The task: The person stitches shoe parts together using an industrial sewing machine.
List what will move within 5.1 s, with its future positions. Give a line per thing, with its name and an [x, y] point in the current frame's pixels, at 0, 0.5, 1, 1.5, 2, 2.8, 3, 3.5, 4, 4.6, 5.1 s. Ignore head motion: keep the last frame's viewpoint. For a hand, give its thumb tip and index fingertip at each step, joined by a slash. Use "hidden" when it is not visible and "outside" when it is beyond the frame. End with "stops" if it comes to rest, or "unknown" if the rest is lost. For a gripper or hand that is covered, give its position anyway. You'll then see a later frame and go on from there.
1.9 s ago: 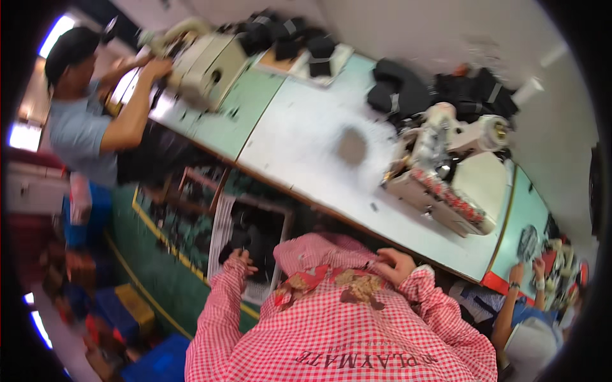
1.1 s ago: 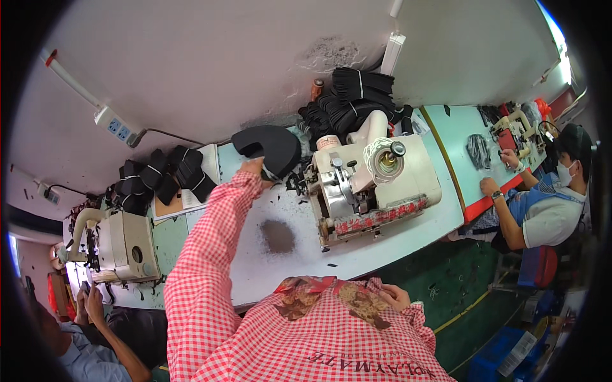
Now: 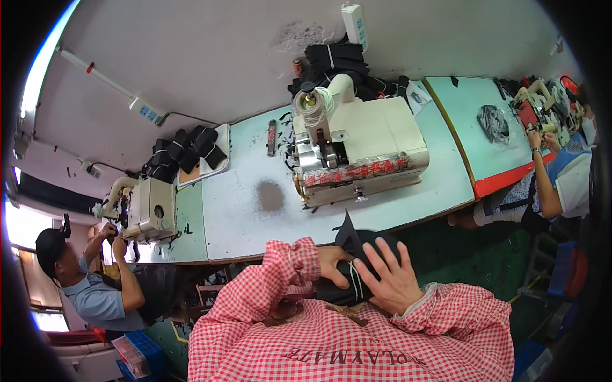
stack of black U-shaped shoe pieces: [356, 265] [371, 245] [366, 244] [358, 234] [360, 208] [325, 238] [330, 233] [359, 278] [362, 259] [327, 220] [325, 233]
white tie band: [356, 280] [397, 250] [391, 243] [380, 226] [353, 214] [336, 226] [303, 204] hidden hidden hidden hidden
left hand: [339, 288]/[346, 269] [283, 176]/[279, 163] [307, 193]/[303, 172] [340, 243]/[341, 229] [344, 218]/[339, 212] [321, 232]/[315, 230] [278, 195]/[275, 194] [265, 144]/[262, 149] [276, 138]/[274, 137] [333, 259]/[329, 237] [316, 245]/[316, 237]
right hand: [373, 282]/[359, 263] [383, 268]/[406, 239] [395, 252]/[390, 250] [369, 237]/[390, 229] [338, 241]/[364, 206] [324, 238]/[344, 210] [326, 256]/[343, 219] [373, 278]/[390, 244] [397, 282]/[390, 254] [332, 239]/[350, 235] [330, 240]/[350, 234]

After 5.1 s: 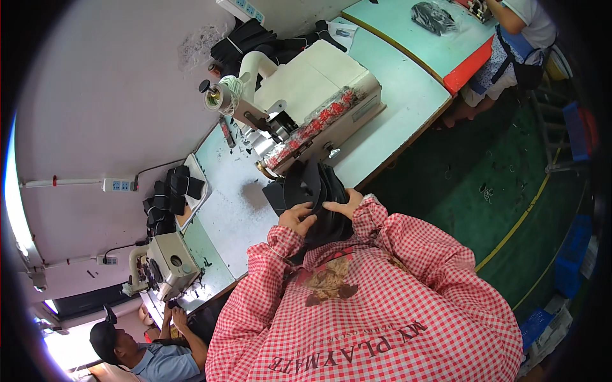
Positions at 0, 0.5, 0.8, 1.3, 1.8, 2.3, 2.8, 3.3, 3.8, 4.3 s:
stack of black U-shaped shoe pieces: [316, 202] [315, 202] [318, 198] [330, 212] [321, 208] [325, 201] [325, 203] [324, 212] [332, 215] [329, 196]
small batch of black shoe pieces: hidden hidden hidden [216, 205] [229, 240] stops
left hand: [313, 218]/[311, 210] [315, 216]/[310, 209] [319, 215]/[315, 208] [192, 221]/[193, 219] [255, 237]/[240, 227] [331, 220]/[316, 194] [327, 216]/[316, 195] [299, 206]/[303, 197] [271, 204]/[289, 198] [339, 213]/[323, 192]
right hand: [326, 207]/[347, 191] [327, 213]/[345, 192] [330, 210]/[346, 191] [340, 207]/[354, 188] [333, 206]/[350, 185] [348, 192]/[353, 193] [341, 198]/[355, 194] [331, 211]/[354, 191] [340, 209]/[358, 191] [343, 204]/[354, 193]

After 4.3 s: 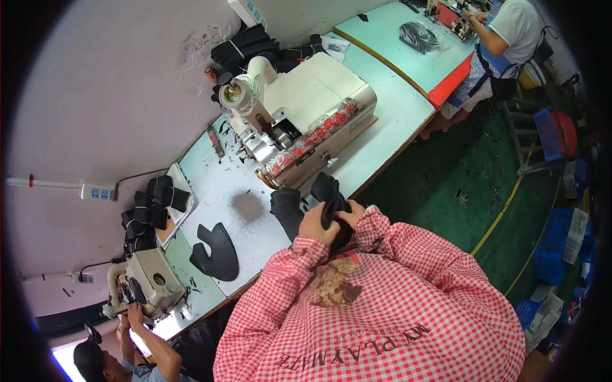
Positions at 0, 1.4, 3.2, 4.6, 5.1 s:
stack of black U-shaped shoe pieces: [323, 205] [321, 208] [316, 226] [318, 223] [319, 211]
left hand: [338, 220]/[320, 201] [333, 229]/[311, 203] [209, 287]/[196, 282] [217, 216]/[208, 200] [323, 223]/[311, 209]

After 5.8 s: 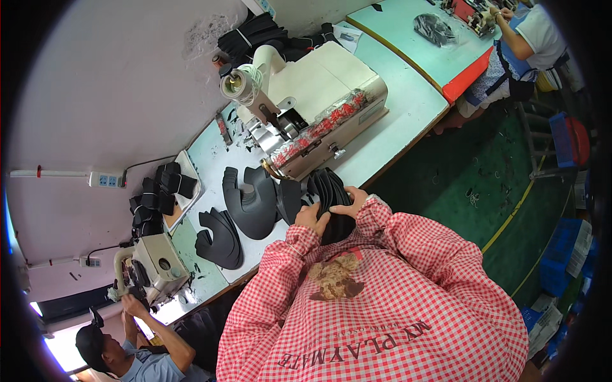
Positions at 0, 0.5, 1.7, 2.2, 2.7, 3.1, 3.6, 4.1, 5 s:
stack of black U-shaped shoe pieces: [327, 203] [319, 198] [323, 198] [325, 200] [330, 215] [327, 216] [329, 209] [327, 209] [335, 216]
left hand: [328, 214]/[316, 203] [340, 216]/[332, 209] [341, 232]/[325, 200] [344, 229]/[323, 201] [268, 210]/[290, 197] [227, 201]/[221, 186] [330, 219]/[319, 207] [335, 222]/[320, 212] [218, 234]/[219, 228]
right hand: [332, 210]/[346, 188] [343, 208]/[351, 188] [343, 206]/[349, 187] [345, 212]/[347, 191] [340, 209]/[354, 192] [342, 208]/[356, 192] [335, 207]/[343, 204] [332, 214]/[341, 204] [349, 203]/[352, 197]

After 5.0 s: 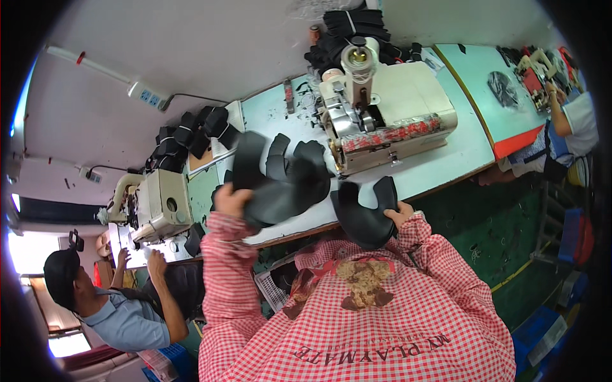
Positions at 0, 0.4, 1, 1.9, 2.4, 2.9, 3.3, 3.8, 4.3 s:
stack of black U-shaped shoe pieces: [366, 220] [366, 220] [365, 211] [361, 212] [364, 216] [366, 198] [361, 197] [367, 202] [358, 198]
left hand: [255, 193]/[257, 188] [227, 218]/[211, 212] [362, 223]/[361, 205] [355, 220]/[354, 210] [255, 173]/[268, 162] [376, 226]/[365, 199] [367, 219]/[361, 202] [366, 213]/[358, 199] [361, 210]/[357, 195]
right hand: [384, 212]/[386, 208] [385, 211]/[385, 208] [374, 208]/[375, 204] [363, 211]/[369, 208] [381, 205]/[379, 205] [368, 211]/[367, 204] [365, 211]/[365, 207] [368, 202]/[367, 198] [359, 200]/[362, 196]

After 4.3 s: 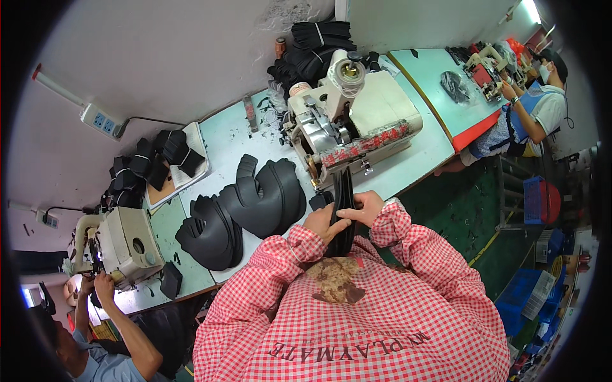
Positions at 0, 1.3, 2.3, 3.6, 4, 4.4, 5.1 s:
stack of black U-shaped shoe pieces: [340, 210] [248, 191] [259, 205] [274, 196] [266, 194] [265, 206] [297, 186]
small batch of black shoe pieces: [212, 235] [216, 234] [199, 217] hidden hidden hidden hidden
left hand: [347, 221]/[338, 207] [208, 246]/[195, 255] [200, 222]/[190, 214] [288, 210]/[268, 195] [284, 239]/[256, 224] [235, 235]/[215, 226] [248, 204]/[228, 200]
right hand: [342, 212]/[342, 207] [274, 159]/[271, 156] [292, 232]/[275, 204] [302, 214]/[316, 210] [294, 230]/[310, 221] [293, 226]/[311, 215] [357, 178]/[361, 180]

